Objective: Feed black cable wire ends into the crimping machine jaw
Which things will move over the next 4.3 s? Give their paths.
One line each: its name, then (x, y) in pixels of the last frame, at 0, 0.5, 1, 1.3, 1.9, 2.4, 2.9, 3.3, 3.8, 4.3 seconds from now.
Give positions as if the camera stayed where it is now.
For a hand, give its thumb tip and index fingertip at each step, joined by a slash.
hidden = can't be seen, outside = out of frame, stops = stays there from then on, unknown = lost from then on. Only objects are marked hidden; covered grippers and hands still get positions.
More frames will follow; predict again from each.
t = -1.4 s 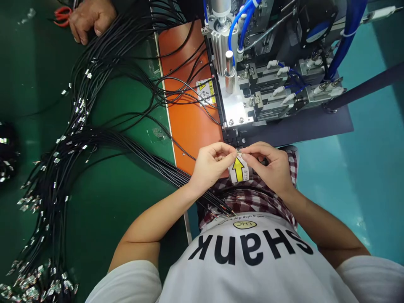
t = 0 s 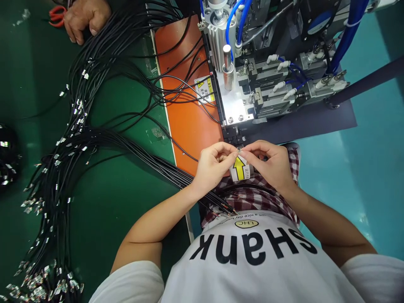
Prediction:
black cable with stripped wire ends: (175, 141) (175, 141) (182, 135) (183, 135) stops
left hand: (243, 153)/(238, 155) (233, 154)/(240, 149) (231, 143)/(240, 139) stops
right hand: (242, 153)/(242, 155) (248, 144)/(249, 148) (246, 133)/(248, 138) (246, 133)/(248, 137) (248, 133)/(250, 138) (246, 132)/(249, 137) stops

